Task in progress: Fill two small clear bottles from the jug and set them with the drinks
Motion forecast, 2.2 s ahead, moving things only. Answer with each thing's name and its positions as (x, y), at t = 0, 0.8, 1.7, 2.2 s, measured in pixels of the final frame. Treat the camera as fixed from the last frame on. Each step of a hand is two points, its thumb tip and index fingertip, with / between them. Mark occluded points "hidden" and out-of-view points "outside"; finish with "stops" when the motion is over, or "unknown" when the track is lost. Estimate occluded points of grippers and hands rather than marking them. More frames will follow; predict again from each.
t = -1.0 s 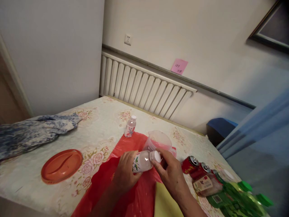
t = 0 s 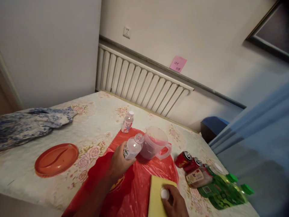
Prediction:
translucent plastic measuring jug: (154, 143) (148, 143) (155, 148) (156, 151)
left hand: (131, 157)/(129, 142) (128, 156)/(127, 143) (127, 160)/(130, 146) (128, 163)/(132, 146)
right hand: (164, 197)/(163, 189) (166, 145)/(165, 153) (178, 132)/(183, 141) (176, 130)/(186, 138)

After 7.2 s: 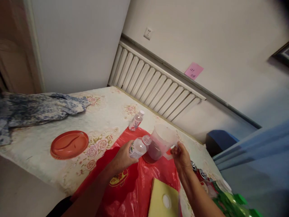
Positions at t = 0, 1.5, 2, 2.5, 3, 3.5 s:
clear bottle with white leaf-print label: (137, 148) (143, 158) (144, 159) stops
white cap of leaf-print bottle: (167, 201) (168, 165) (163, 153) (159, 155) stops
left hand: (136, 159)/(138, 142) (138, 170)/(147, 152) (138, 171)/(146, 154) (139, 170)/(145, 156) stops
right hand: (178, 142)/(178, 148) (169, 171)/(164, 160) (161, 158)/(156, 150) (159, 157)/(152, 150) stops

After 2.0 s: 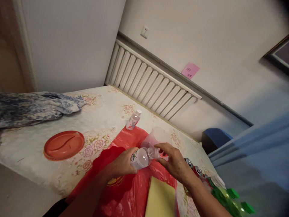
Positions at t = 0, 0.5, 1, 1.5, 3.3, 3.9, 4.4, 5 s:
clear bottle with white leaf-print label: (141, 158) (140, 158) (140, 159) (140, 159) (165, 183) outside outside outside
white cap of leaf-print bottle: (159, 152) (155, 154) (155, 154) (155, 154) (179, 176) outside outside outside
left hand: (135, 170)/(142, 154) (136, 169)/(142, 155) (136, 169)/(142, 155) (136, 170)/(144, 156) (165, 200)/(166, 172) (171, 205)/(168, 195) (167, 202)/(166, 197) (168, 202)/(167, 198)
right hand: (158, 157)/(153, 148) (155, 155)/(148, 148) (155, 156)/(148, 149) (157, 156)/(150, 149) (164, 199)/(167, 179) outside outside outside

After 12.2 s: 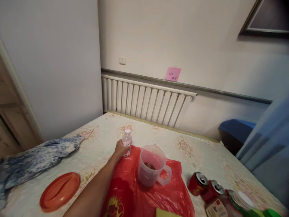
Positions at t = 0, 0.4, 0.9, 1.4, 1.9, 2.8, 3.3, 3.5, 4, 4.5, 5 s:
translucent plastic measuring jug: (151, 166) (151, 166) (151, 166) (151, 166) (151, 166) (151, 166) (151, 166) (151, 166) (150, 168) (159, 160) (160, 171)
clear bottle with pink and blue label: (126, 143) (120, 158) outside outside outside outside (123, 179) (123, 169) (119, 171) (121, 176) (123, 182)
white cap of pink-and-blue-label bottle: (127, 131) (119, 140) (154, 201) outside outside outside stops
left hand: (130, 147)/(127, 142) (125, 161)/(119, 154) outside outside outside outside (128, 184)/(122, 168) (127, 174)/(121, 160) (123, 175)/(123, 163) unknown

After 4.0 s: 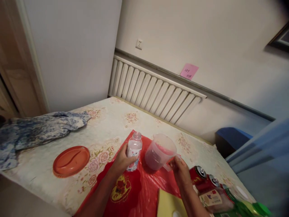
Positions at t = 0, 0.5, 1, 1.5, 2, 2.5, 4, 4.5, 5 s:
translucent plastic measuring jug: (159, 154) (172, 148) (177, 157) (175, 158) (174, 154) stops
clear bottle with pink and blue label: (134, 151) (136, 156) (138, 161) stops
right hand: (176, 155)/(174, 163) (189, 143)/(190, 152) (191, 141)/(199, 152) (183, 140)/(195, 146) (179, 136)/(192, 141) (176, 136)/(190, 139) (178, 135)/(191, 139) (177, 136)/(190, 139) (176, 137)/(188, 141)

